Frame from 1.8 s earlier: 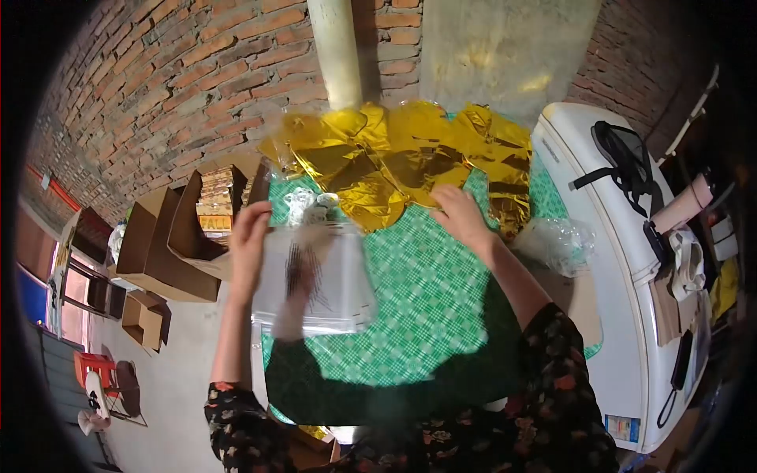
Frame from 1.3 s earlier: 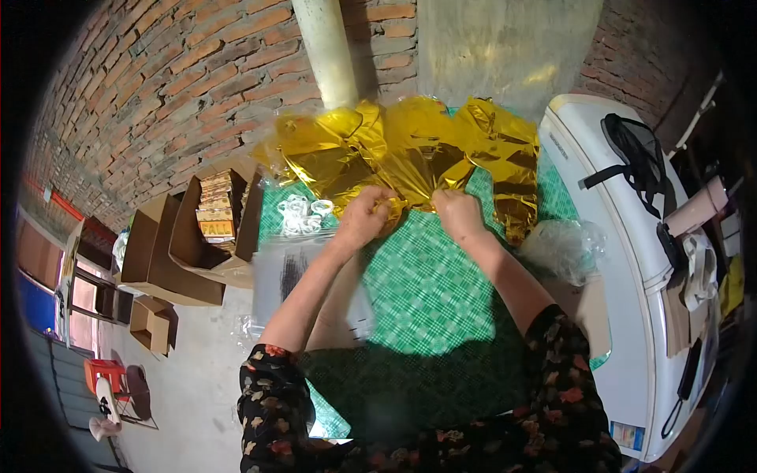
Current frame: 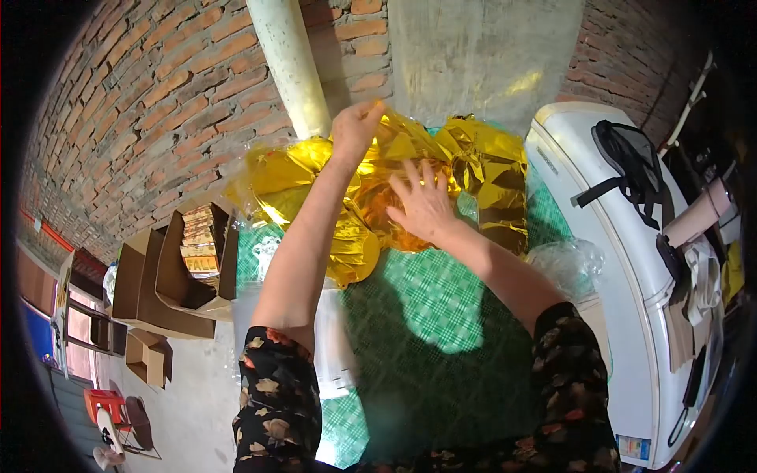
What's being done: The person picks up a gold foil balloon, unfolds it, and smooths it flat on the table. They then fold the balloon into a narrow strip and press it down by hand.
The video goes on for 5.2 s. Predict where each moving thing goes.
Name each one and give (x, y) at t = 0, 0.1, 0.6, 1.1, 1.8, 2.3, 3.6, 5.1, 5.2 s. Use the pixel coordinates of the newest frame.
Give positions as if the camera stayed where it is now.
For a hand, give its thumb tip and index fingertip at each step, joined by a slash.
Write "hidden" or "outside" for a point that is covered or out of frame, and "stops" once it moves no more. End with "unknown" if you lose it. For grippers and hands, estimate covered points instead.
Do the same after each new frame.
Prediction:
gold foil letter A balloon: (405, 148) (404, 144) (388, 126) (351, 58) (292, 59) (257, 141) (420, 398) (412, 373) (412, 373)
gold foil letter L balloon: (337, 231) (337, 231) (337, 231) (337, 231) (337, 231) (337, 231) (337, 231) (312, 224) (316, 220)
left hand: (383, 107)/(380, 109) (384, 107)/(380, 107) (358, 83)/(350, 85) (312, 7)/(320, 10) outside (88, 160)/(100, 139) outside/(401, 450) (321, 287)/(310, 260) (327, 267)/(318, 245)
right hand: (388, 207)/(393, 175) (383, 199)/(400, 164) (375, 188)/(391, 150) (373, 189)/(389, 159) (355, 180)/(379, 126) (389, 180)/(402, 149) (500, 363)/(497, 347) (365, 252)/(368, 244) (362, 251)/(368, 242)

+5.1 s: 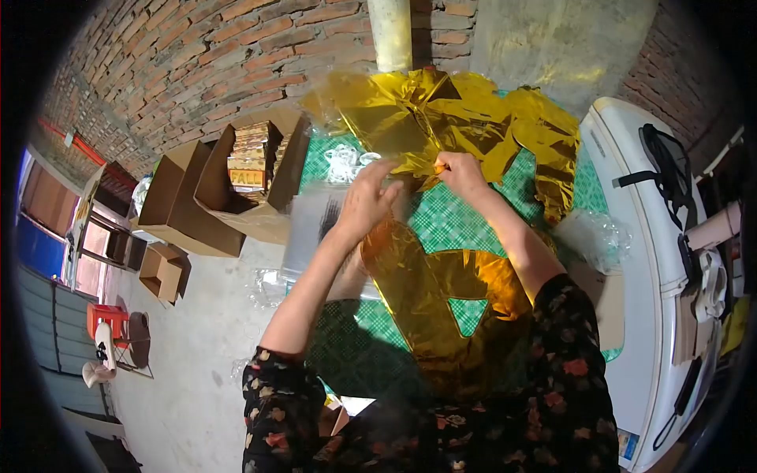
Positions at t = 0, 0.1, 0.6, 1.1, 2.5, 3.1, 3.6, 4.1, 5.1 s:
gold foil letter L balloon: (396, 136) (398, 135) (397, 132) (401, 134) (398, 135) (397, 133) (398, 132) (397, 133) (405, 122)
left hand: (400, 187)/(394, 162) (405, 174)/(400, 154) (404, 154)/(401, 155) (397, 140)/(396, 145) (394, 153)/(393, 152) (398, 157)/(398, 159) (412, 163)/(400, 159) (408, 160)/(398, 158) (400, 118)/(400, 117)
right hand: (435, 173)/(440, 167) (433, 172)/(440, 165) (437, 150)/(444, 133) (435, 190)/(432, 180) (420, 162)/(429, 158) (418, 147)/(428, 148) (409, 145)/(420, 147) (405, 143)/(415, 145) (402, 169)/(406, 166)

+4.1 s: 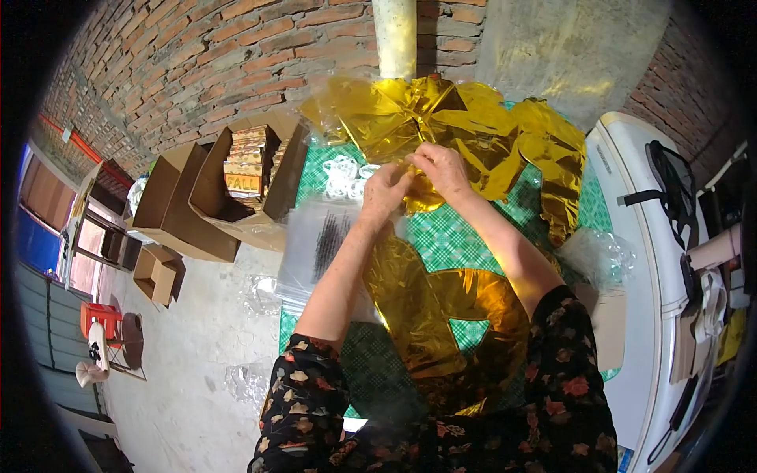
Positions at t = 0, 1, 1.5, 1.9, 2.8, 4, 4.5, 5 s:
gold foil letter L balloon: (400, 144) (410, 133) (402, 124) (405, 126) (352, 64) (145, 271) (173, 346) (215, 372)
gold foil letter L balloon: hidden hidden hidden hidden (407, 177) (392, 150) (404, 152) (401, 147)
left hand: (411, 175)/(400, 172) (404, 131)/(404, 129) (388, 109)/(390, 109) (390, 115)/(392, 115) outside (116, 282)/(119, 279) (155, 352)/(157, 352) (177, 362)/(178, 363)
right hand: (409, 157)/(419, 159) (404, 184)/(408, 180) (401, 178)/(400, 167) (377, 192)/(377, 191) (391, 170)/(397, 146) (392, 133)/(394, 100) (377, 110)/(386, 105) (394, 85)/(392, 88)

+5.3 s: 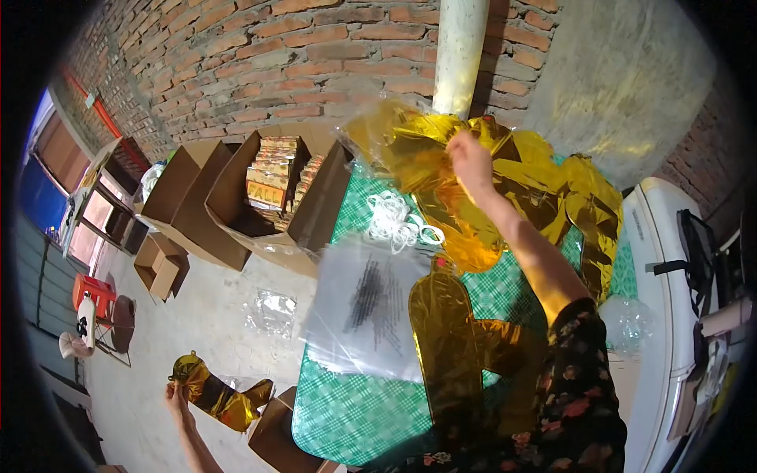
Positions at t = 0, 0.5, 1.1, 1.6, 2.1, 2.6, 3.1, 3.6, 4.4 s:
gold foil letter L balloon: (219, 396) (218, 401) (222, 396) (229, 399) (234, 404) (232, 407) (233, 404) (232, 395) (192, 298)
gold foil letter L balloon: (447, 195) (444, 187) (444, 194) (447, 191) (445, 193) (443, 183) (448, 190) (452, 180) (594, 439)
left hand: (174, 379)/(177, 382) (179, 387)/(181, 390) (188, 392)/(190, 396) (199, 396)/(201, 400) (206, 401)/(208, 406) (207, 406)/(208, 410) (209, 401)/(209, 407) (198, 395)/(201, 398) (103, 260)/(109, 249)
right hand: (453, 150)/(451, 147) (440, 193)/(438, 187) (397, 163)/(416, 145) (396, 159)/(412, 143) (408, 156)/(410, 145) (428, 124)/(427, 120) (400, 139)/(402, 133) (434, 229)/(434, 223) unknown

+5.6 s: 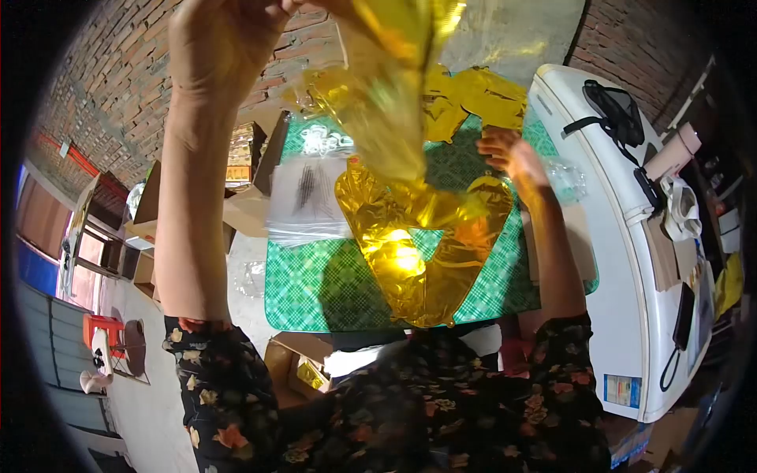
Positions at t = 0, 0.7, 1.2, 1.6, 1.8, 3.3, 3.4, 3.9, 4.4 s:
gold foil letter L balloon: (390, 101) (237, 139) (330, 177) (365, 194) (406, 225) (372, 223) (385, 220) (433, 207) (434, 221)
left hand: outside (104, 56)/(107, 64) (168, 208)/(187, 197) (246, 255)/(258, 245) (292, 253)/(312, 246) (371, 175)/(373, 186) (370, 188)/(374, 197) (381, 267)/(389, 266) (381, 275)/(388, 281)
right hand: (494, 132)/(483, 132) (378, 187)/(362, 183) (439, 141)/(439, 148) (445, 135)/(447, 140) (445, 146)/(452, 151) (378, 134)/(381, 129) (389, 121)/(391, 114) (464, 86)/(469, 85) (483, 88)/(493, 90)

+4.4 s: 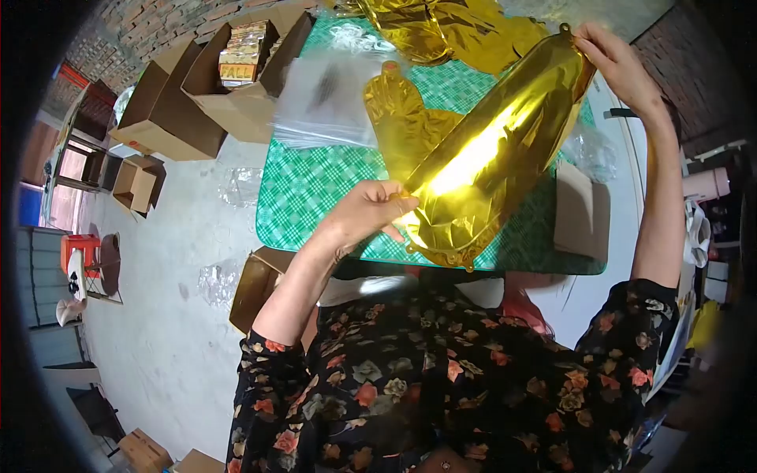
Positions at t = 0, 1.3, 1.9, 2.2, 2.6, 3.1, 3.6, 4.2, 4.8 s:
gold foil letter A balloon: (408, 136) (408, 136) (408, 136) (408, 136) (406, 134) (408, 134) (398, 141) (392, 158) (392, 158)
gold foil letter L balloon: (494, 151) (462, 175) (454, 186) (449, 185) (448, 183) (446, 183) (438, 187) stops
left hand: (416, 198)/(419, 208) (428, 247)/(422, 250) (386, 198)/(381, 192) (391, 163)/(392, 166) (388, 159)/(385, 158) (385, 157)/(385, 164) (370, 160)/(370, 163) (379, 221)/(376, 205) (390, 256)/(383, 233)
right hand: (579, 39)/(584, 45) (455, 92)/(453, 88) (461, 90)/(447, 83) (466, 95)/(448, 85) (464, 98)/(447, 86) (461, 93)/(447, 84) (454, 93)/(446, 88) stops

